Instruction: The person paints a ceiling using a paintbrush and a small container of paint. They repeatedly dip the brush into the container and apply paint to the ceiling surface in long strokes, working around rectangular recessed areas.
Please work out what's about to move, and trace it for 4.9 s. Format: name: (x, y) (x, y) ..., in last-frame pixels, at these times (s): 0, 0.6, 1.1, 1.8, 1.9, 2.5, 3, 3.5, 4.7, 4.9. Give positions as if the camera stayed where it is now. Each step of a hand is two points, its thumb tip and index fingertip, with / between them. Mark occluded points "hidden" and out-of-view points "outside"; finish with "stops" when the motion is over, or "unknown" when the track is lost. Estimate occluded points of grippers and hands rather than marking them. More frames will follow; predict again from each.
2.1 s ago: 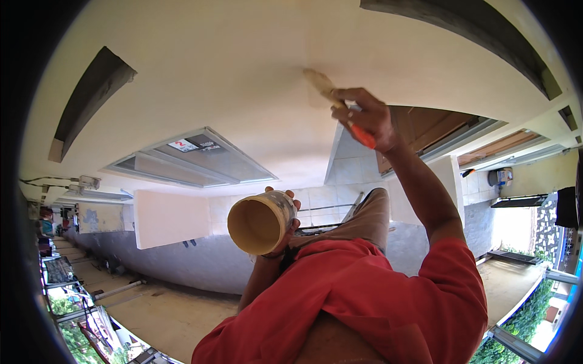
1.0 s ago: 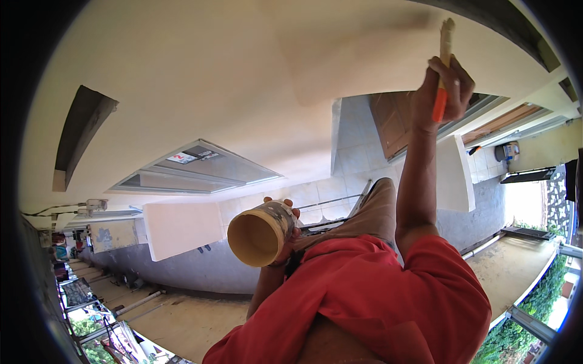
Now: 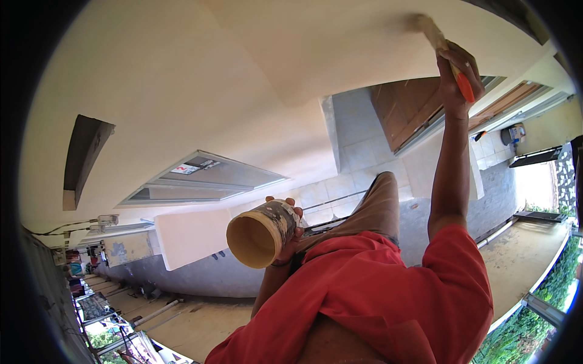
wooden paintbrush with orange handle tip: (447, 55) (354, 117) (441, 54) (368, 93) (393, 67) (323, 60) (410, 27) (471, 39) (352, 85) (426, 42)
right hand: (437, 51)/(442, 49) (357, 127)/(355, 122) (434, 62)/(434, 58) (370, 104)/(368, 100) (391, 74)/(388, 68) (313, 66)/(307, 62) (396, 28)/(400, 27) (457, 34)/(458, 29) (350, 91)/(348, 90) (398, 47)/(396, 41)

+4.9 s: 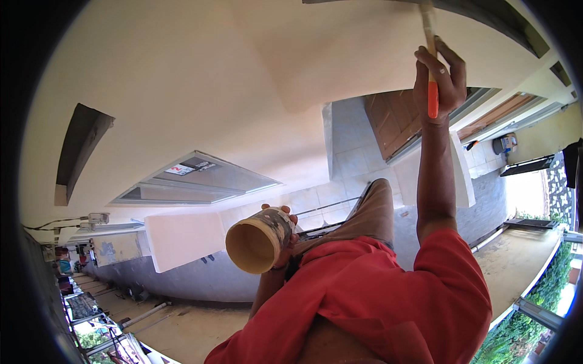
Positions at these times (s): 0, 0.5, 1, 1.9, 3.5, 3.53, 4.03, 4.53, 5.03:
wooden paintbrush with orange handle tip: (431, 55) (345, 110) (348, 148) (315, 136) hidden hidden hidden outside (287, 62)
small round paint container: (259, 241) (258, 241) (264, 238) (266, 239) (270, 235) (269, 236) (268, 232) stops
right hand: (404, 58)/(403, 52) (346, 116)/(344, 114) (351, 151)/(345, 148) (322, 136)/(316, 137) unknown

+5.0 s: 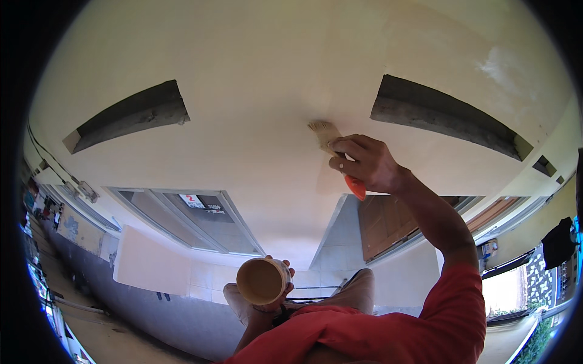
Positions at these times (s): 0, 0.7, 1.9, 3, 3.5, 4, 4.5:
wooden paintbrush with orange handle tip: (339, 155) (437, 36) (481, 100) (486, 120) (359, 88) (469, 100) (500, 118)
right hand: (342, 160)/(341, 160) (432, 32)/(428, 26) (473, 94)/(477, 91) (478, 114)/(481, 109) (354, 96)/(351, 87) (463, 102)/(466, 99) (497, 116)/(502, 115)

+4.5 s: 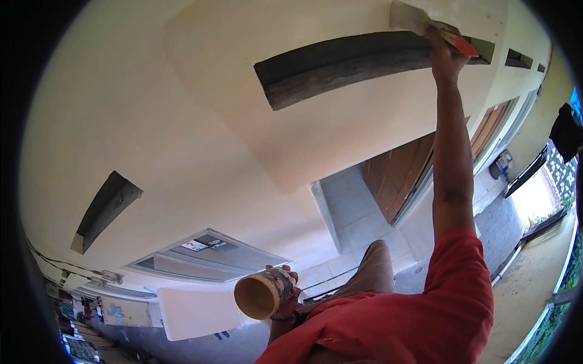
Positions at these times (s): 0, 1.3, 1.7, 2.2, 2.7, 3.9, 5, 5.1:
wooden paintbrush with orange handle tip: (435, 28) (466, 46) (345, 12) outside (379, 201) (308, 229) (278, 257) (279, 257)
small round paint container: (261, 295) (262, 295) (263, 293) (266, 295) (265, 290) (289, 266) stops
left hand: (261, 283)/(267, 267) (258, 286)/(266, 268) (257, 284)/(266, 267) (257, 287)/(267, 268) (260, 280)/(269, 264) (261, 273)/(281, 255) (258, 271)/(275, 255) (258, 271)/(275, 255)
right hand: (429, 27)/(435, 24) (459, 38)/(465, 37) (334, 15)/(334, 6) outside (382, 197)/(385, 194) (316, 229)/(316, 212) (274, 265)/(271, 259) (273, 264)/(272, 257)

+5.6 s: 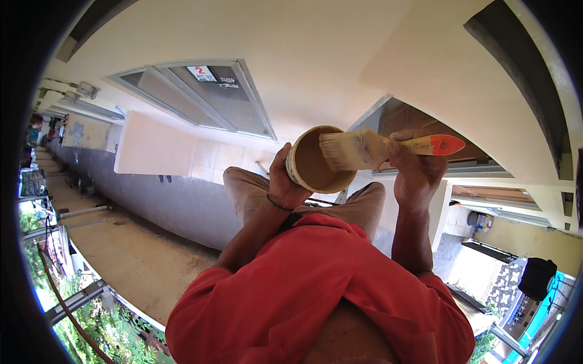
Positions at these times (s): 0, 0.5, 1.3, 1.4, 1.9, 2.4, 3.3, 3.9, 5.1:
wooden paintbrush with orange handle tip: (392, 148) (354, 156) (380, 153) (382, 152) (388, 154) (385, 137) hidden hidden hidden
small round paint container: (321, 160) (323, 163) (318, 161) (320, 159) (312, 150) (319, 138) (298, 148) (288, 153) (286, 153)
left hand: (280, 144)/(313, 136) (281, 144)/(315, 137) (293, 146)/(322, 140) (317, 157)/(326, 135) (287, 135)/(320, 130) (295, 126)/(327, 122) (274, 137)/(311, 132) (266, 143)/(301, 137) (266, 144)/(299, 137)
right hand: (390, 147)/(397, 136) (337, 160)/(342, 152) (373, 159)/(380, 147) (377, 159)/(384, 147) (382, 160)/(392, 147) (412, 134)/(399, 136) unknown

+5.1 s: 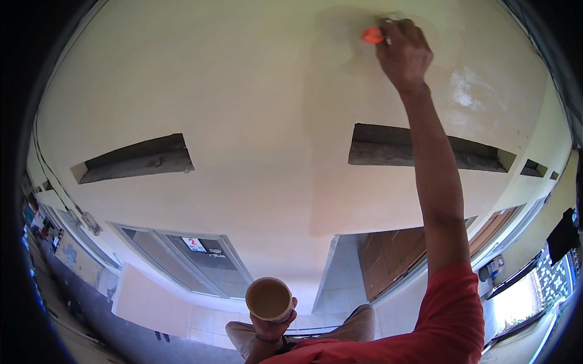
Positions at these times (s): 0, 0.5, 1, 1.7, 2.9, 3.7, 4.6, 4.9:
wooden paintbrush with orange handle tip: (380, 32) (414, 57) (420, 60) (391, 87) (461, 35) outside (476, 40) hidden
right hand: (383, 34)/(380, 24) (406, 55)/(410, 49) (417, 64)/(417, 52) (390, 88)/(386, 86) (476, 36)/(478, 35) outside (475, 33)/(480, 36) (435, 11)/(440, 8)

